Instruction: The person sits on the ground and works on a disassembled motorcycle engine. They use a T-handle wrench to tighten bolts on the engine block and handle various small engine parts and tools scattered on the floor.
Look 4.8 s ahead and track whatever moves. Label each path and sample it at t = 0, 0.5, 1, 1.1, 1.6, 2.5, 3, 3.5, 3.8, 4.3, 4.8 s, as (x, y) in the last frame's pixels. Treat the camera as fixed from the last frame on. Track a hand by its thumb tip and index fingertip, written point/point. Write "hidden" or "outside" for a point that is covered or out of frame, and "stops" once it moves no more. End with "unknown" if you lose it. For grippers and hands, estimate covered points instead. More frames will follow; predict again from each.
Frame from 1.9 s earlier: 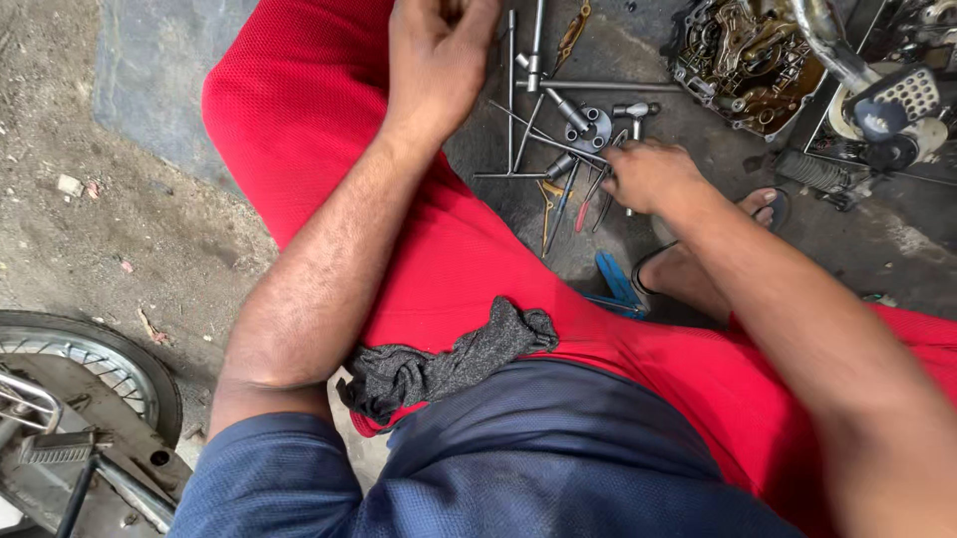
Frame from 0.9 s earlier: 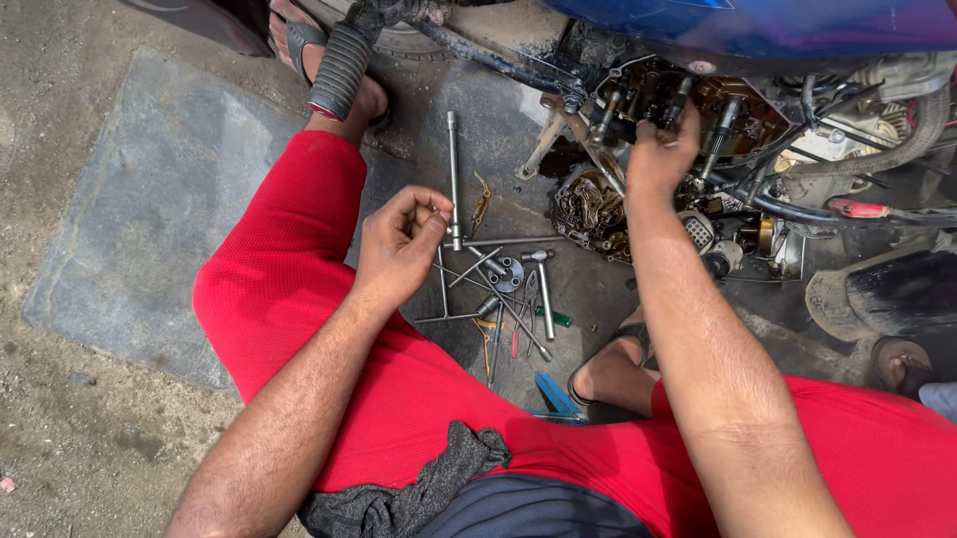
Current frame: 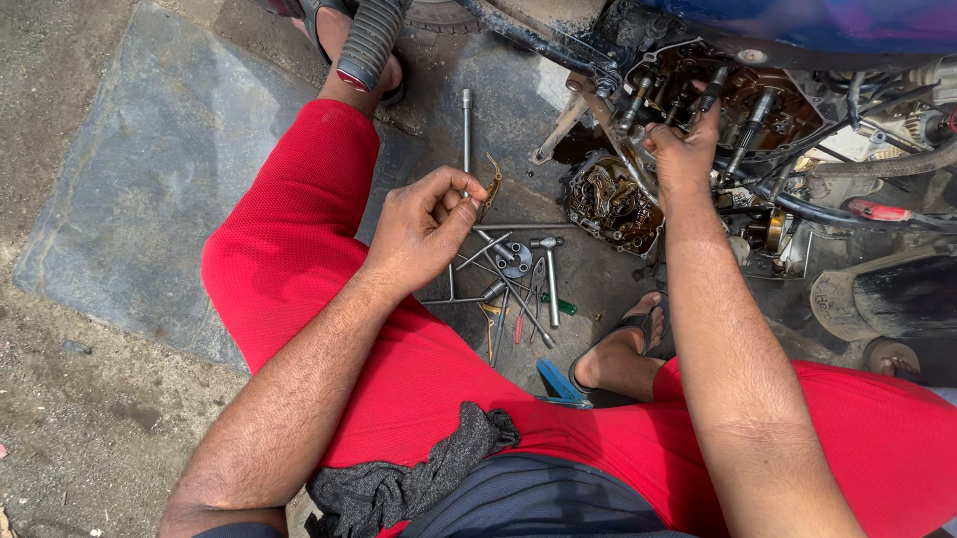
short steel socket wrench with sliding T-head: (550, 279) (550, 279) (550, 279) (550, 279) (550, 279) (550, 279) (550, 279) (550, 279) (550, 269) (560, 268) (670, 226)
small metal pin: (465, 196) (466, 183) (463, 193) (465, 194) (465, 192) (464, 176) (459, 176) (459, 183) (469, 188) (465, 191) (484, 202)
left hand: (471, 206)/(477, 198) (472, 194)/(479, 186) (466, 197)/(474, 190) (466, 198)/(473, 190) (467, 196)/(474, 188) (468, 184)/(472, 177) (460, 185)/(466, 175) (461, 187)/(468, 179) (468, 192)/(475, 186) (464, 198)/(471, 189) (485, 206)/(492, 198)
right hand: (651, 132)/(691, 81) (657, 131)/(696, 80) (653, 134)/(698, 80) (653, 134)/(698, 79) (654, 134)/(699, 81) (656, 130)/(704, 75) (651, 132)/(705, 75) (621, 177)/(654, 142) (534, 305)/(531, 290) (565, 296)/(566, 297) (656, 236)/(653, 241)

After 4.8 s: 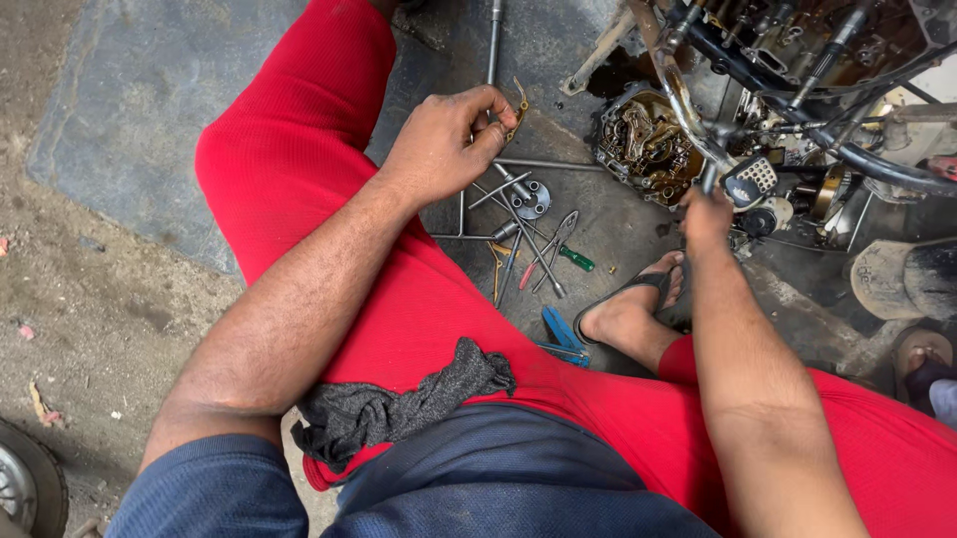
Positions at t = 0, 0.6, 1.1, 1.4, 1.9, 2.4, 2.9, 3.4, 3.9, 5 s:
short steel socket wrench with sliding T-head: (707, 179) (707, 76) hidden hidden hidden hidden hidden hidden hidden hidden
left hand: (499, 128)/(509, 121) (486, 130)/(496, 121) (491, 138)/(502, 129) (493, 145)/(502, 136) (490, 142)/(499, 134) (479, 138)/(485, 132) (469, 138)/(475, 131) (468, 138)/(474, 128) (469, 149)/(473, 141) (726, 9)/outside
right hand: (689, 189)/(685, 195) (688, 171)/(693, 152) (565, 212)/(558, 207) (521, 249)/(514, 242) (560, 225)/(554, 221) (532, 257)/(528, 249) (537, 250)/(532, 240) (582, 215)/(577, 204) (661, 174)/(665, 180) (556, 217)/(554, 208)

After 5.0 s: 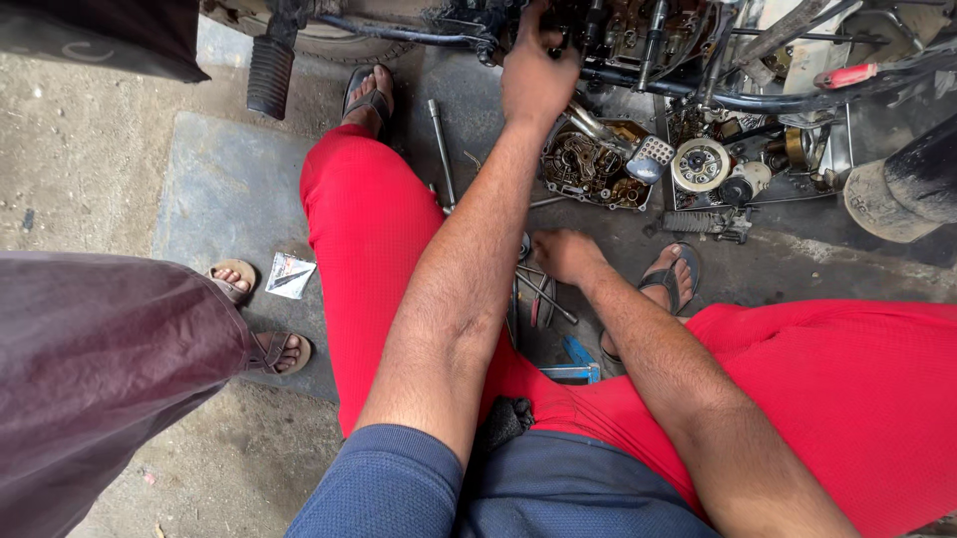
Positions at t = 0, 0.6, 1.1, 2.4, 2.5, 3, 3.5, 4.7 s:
left hand: (573, 40)/outside (578, 57)/outside (577, 55)/outside (568, 57)/(558, 16) (568, 57)/(557, 22) (570, 54)/(555, 35) (570, 51)/(556, 50) (562, 53)/(547, 52)
right hand: (532, 248)/(531, 242) (550, 237)/(547, 229) (549, 238)/(545, 232) (549, 237)/(546, 231) (549, 237)/(545, 233) (550, 238)/(547, 234) (657, 178)/(687, 165) (589, 213)/(582, 204)

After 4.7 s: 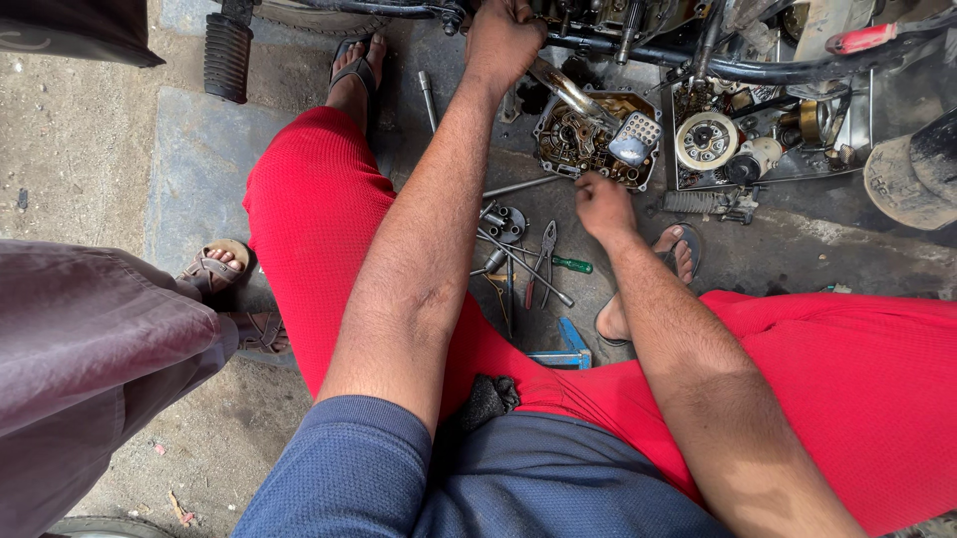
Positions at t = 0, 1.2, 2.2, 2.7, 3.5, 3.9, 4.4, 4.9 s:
left hand: (550, 21)/(532, 20) (550, 23)/outside (545, 27)/outside (546, 25)/outside (546, 23)/outside (545, 25)/outside (544, 26)/outside (550, 30)/outside
right hand: (584, 194)/(578, 183) (590, 36)/outside (604, 42)/outside (599, 47)/outside (600, 44)/outside (602, 39)/outside (606, 34)/outside (598, 54)/outside

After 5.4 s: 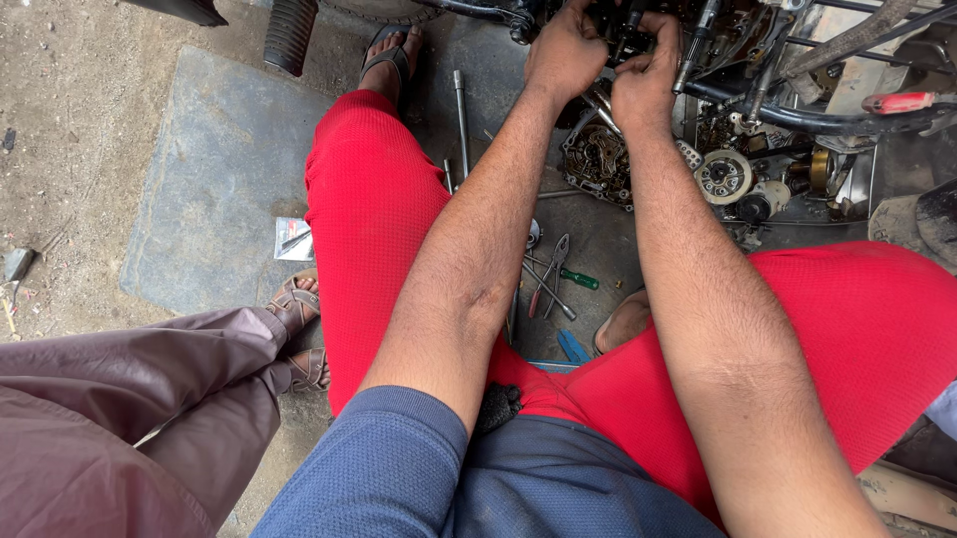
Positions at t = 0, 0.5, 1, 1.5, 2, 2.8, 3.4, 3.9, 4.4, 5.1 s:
left hand: (592, 49)/outside (591, 45)/(599, 19) (593, 45)/(597, 26) (590, 44)/(596, 26) (591, 42)/(599, 31) stops

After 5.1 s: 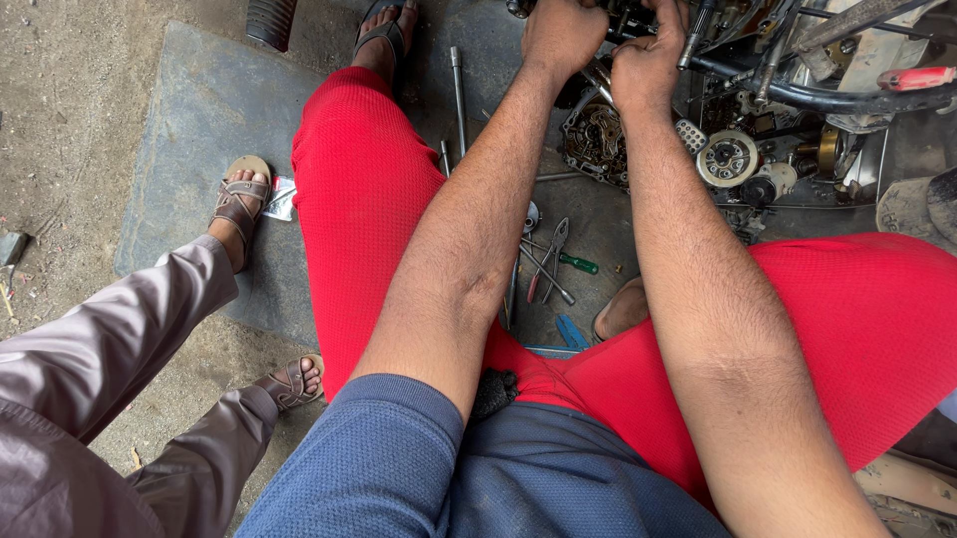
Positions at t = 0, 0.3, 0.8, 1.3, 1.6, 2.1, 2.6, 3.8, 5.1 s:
left hand: (597, 16)/(602, 11) (598, 5)/(602, 8) outside/(600, 8) outside/(600, 10) outside/(601, 11) outside/(602, 18) outside/(602, 6) outside/(565, 18) outside/(575, 41)

